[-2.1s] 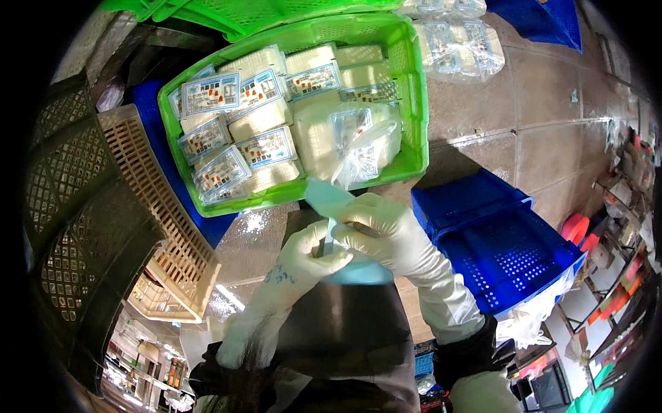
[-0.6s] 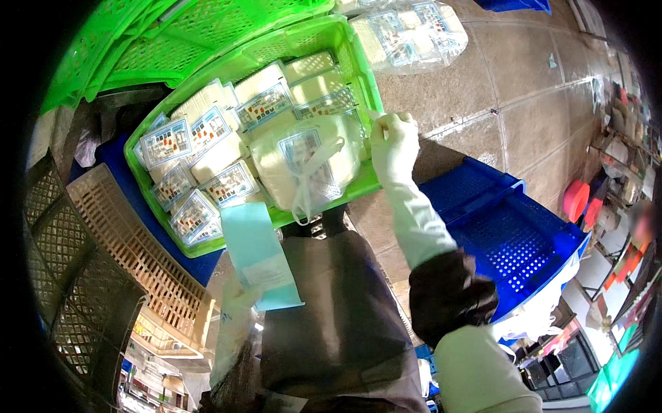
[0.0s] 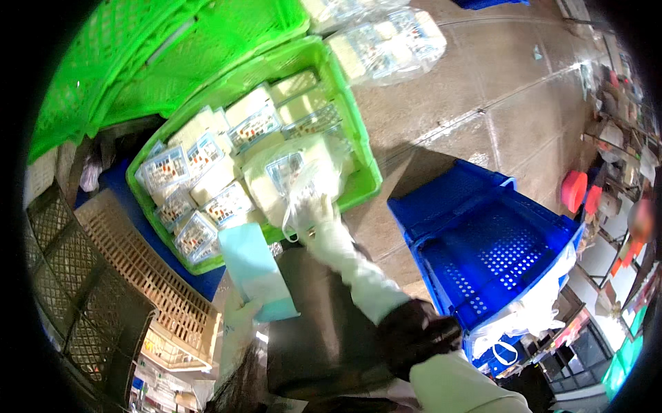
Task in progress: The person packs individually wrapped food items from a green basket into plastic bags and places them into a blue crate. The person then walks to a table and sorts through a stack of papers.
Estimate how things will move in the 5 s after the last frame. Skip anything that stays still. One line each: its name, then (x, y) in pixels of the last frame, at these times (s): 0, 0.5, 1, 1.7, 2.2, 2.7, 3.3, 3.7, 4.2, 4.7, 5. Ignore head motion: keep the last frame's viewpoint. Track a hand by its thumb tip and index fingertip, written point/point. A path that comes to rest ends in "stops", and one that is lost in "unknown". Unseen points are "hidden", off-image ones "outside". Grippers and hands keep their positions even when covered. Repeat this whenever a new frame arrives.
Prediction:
light blue label backing sheet: (257, 272) (190, 254) (183, 325) outside outside outside stops
tied clear bag of tofu boxes: (295, 181) (300, 168) (479, 372) (519, 350) (512, 353) stops
clear plastic bag: hidden hidden hidden hidden (255, 369) outside (483, 378) (405, 376) (416, 410) (448, 412) (469, 410)
left hand: (261, 303)/(256, 278) (218, 284)/(212, 252) (234, 406)/(210, 308) outside (247, 379)/(244, 378) outside/(192, 402) outside/(372, 394) (347, 395)/(351, 382) outside (428, 405)/(444, 397) (475, 408)/(489, 398)
right hand: (304, 235)/(314, 198) (278, 215)/(286, 204) outside (533, 385)/(536, 370) unknown

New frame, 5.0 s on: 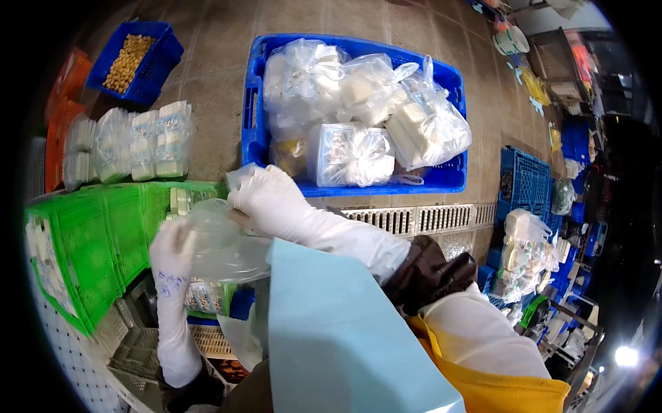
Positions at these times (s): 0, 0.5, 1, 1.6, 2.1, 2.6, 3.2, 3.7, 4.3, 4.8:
tied clear bag of tofu boxes: (428, 130) (428, 130) (428, 130) (422, 136) (443, 147) (382, 146) hidden hidden hidden hidden
clear plastic bag: (222, 243) (211, 233) (235, 236) (213, 247) (203, 245) (174, 246) (207, 286) (175, 237) (176, 224) (179, 222)
white tofu box with blue label: hidden hidden hidden hidden hidden hidden (153, 239) (162, 237) (171, 235) (174, 211)
left hand: (196, 238)/(191, 226) (175, 241)/(170, 223) (186, 293)/(185, 287) (188, 289)/(191, 279) (179, 292)/(188, 288) (190, 289)/(197, 277) (216, 338)/(207, 324) (182, 262)/(168, 258) (178, 247)/(162, 241) (175, 239)/(158, 236)
right hand: (241, 218)/(246, 205) (223, 224)/(219, 214) (333, 185)/(324, 174) (437, 121)/(439, 118) (472, 147)/(463, 139) (233, 241)/(186, 209) (200, 226)/(204, 226) (200, 210)/(196, 204) (180, 225)/(173, 224) (179, 203)/(179, 195)

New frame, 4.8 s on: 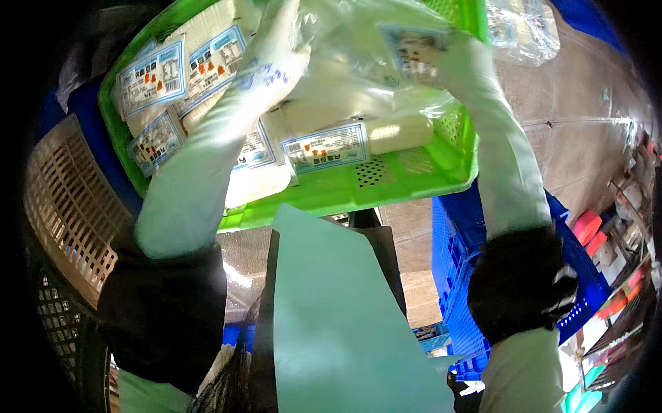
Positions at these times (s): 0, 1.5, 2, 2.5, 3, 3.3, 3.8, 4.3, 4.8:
clear plastic bag: (367, 57) (371, 58) (393, 61) (387, 52) (377, 54) (375, 53) (375, 54) (375, 49) (374, 47)
white tofu box with blue label: (414, 52) (340, 59) (375, 43) (375, 43) (375, 43) (375, 43) hidden hidden hidden
white tofu box with blue label: (326, 148) (326, 148) (315, 142) (369, 131) (338, 44) (331, 29) (338, 51) (342, 48) hidden
white tofu box with blue label: (398, 133) (398, 133) (398, 133) (398, 133) (389, 136) (361, 72) (431, 26) stops
white tofu box with blue label: hidden hidden hidden hidden hidden hidden (385, 133) (387, 131) (349, 31)
left hand: (302, 45)/outside (298, 72)/(303, 18) (329, 57)/(335, 7) (290, 73)/(313, 19) (346, 67)/(327, 18) (334, 68)/(312, 27) (312, 70)/(316, 29) (304, 71)/(313, 22) (338, 57)/(319, 17)
right hand: (416, 48)/(429, 44) (385, 78)/(405, 54) (317, 127)/(312, 108) (381, 122)/(373, 121) (400, 145)/(392, 120) (362, 115)/(382, 90) (409, 128)/(417, 114) (413, 141)/(413, 134) (388, 122)/(387, 123)

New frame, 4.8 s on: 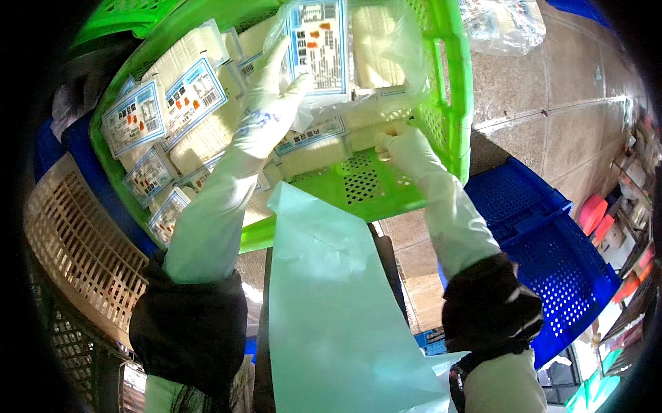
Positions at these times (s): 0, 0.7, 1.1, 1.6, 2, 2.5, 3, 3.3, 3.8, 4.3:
clear plastic bag: (352, 57) (366, 49) (353, 46) (347, 55) (341, 55) (350, 55) (338, 70) (331, 70) stops
white tofu box with blue label: (318, 47) (291, 41) (307, 52) hidden hidden hidden hidden hidden hidden hidden
white tofu box with blue label: (374, 136) (348, 44) (346, 51) stops
white tofu box with blue label: (312, 147) (323, 142) (358, 105) (285, 72) (286, 92) (292, 66) (294, 74) stops
white tofu box with blue label: hidden hidden hidden hidden (380, 129) (380, 129) (372, 135) (373, 128) (369, 129) (371, 142)
left hand: (311, 76)/(287, 37) (335, 71)/(322, 32) (275, 78)/(271, 52) (268, 68)/(254, 55) (244, 100)/(250, 42) (267, 137)/(269, 72) (276, 111)/(246, 63) (279, 150)/(250, 103) (316, 164)/(313, 135) (312, 160)/(311, 136)
right hand: (372, 134)/(372, 134) (341, 142)/(343, 142) (371, 198)/(385, 192) (289, 126)/(315, 93) (297, 131)/(296, 119) (305, 102)/(316, 100) (395, 112)/(402, 115) (392, 117)/(400, 119) (390, 111)/(399, 111) (387, 162)/(403, 147)

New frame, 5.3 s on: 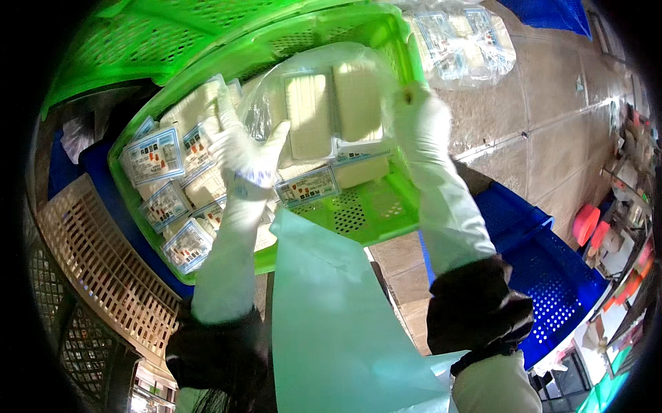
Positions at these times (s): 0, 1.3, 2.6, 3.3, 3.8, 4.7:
clear plastic bag: (326, 105) (334, 130) (321, 123) (301, 108) (296, 113) (420, 358)
left hand: (282, 121)/(245, 91) (284, 209)/(289, 206) (294, 180)/(303, 176) (232, 163)/(284, 150) (284, 165)/(279, 163) (342, 396)/(327, 405)
right hand: (399, 94)/(407, 99) (409, 196)/(410, 188) (355, 115)/(351, 113) (283, 175)/(274, 165) (354, 100)/(338, 92) (380, 360)/(375, 338)

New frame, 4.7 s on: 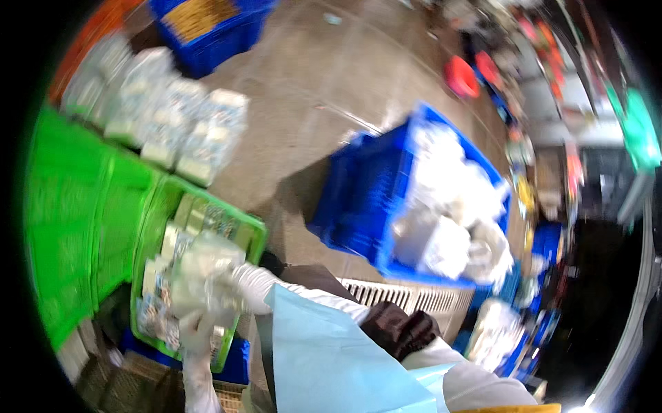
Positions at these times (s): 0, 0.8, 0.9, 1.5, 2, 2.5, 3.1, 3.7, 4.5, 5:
light blue label backing sheet: (336, 356) (336, 356) (336, 356) (401, 285) (398, 249) (358, 266) (275, 220) (318, 228) (344, 232) (289, 194)
clear plastic bag: (207, 277) (481, 241) (479, 239) stops
left hand: (213, 313)/(219, 324) (510, 300)/(504, 303) (495, 284)/(488, 284) (521, 246)/(508, 251) (547, 267)/(539, 255) (487, 271)/(479, 271) (469, 233)/(455, 224) (489, 231)/(478, 223) (497, 239)/(489, 230) (466, 200)/(451, 194)
right hand: (232, 296)/(227, 290) (482, 270)/(483, 264) (491, 282)/(490, 277) (564, 277)/(561, 267) (551, 260)/(548, 239) (503, 296)/(508, 281) (502, 235)/(497, 231) (480, 236)/(480, 233) (513, 270)/(520, 259) (487, 234)/(482, 234)

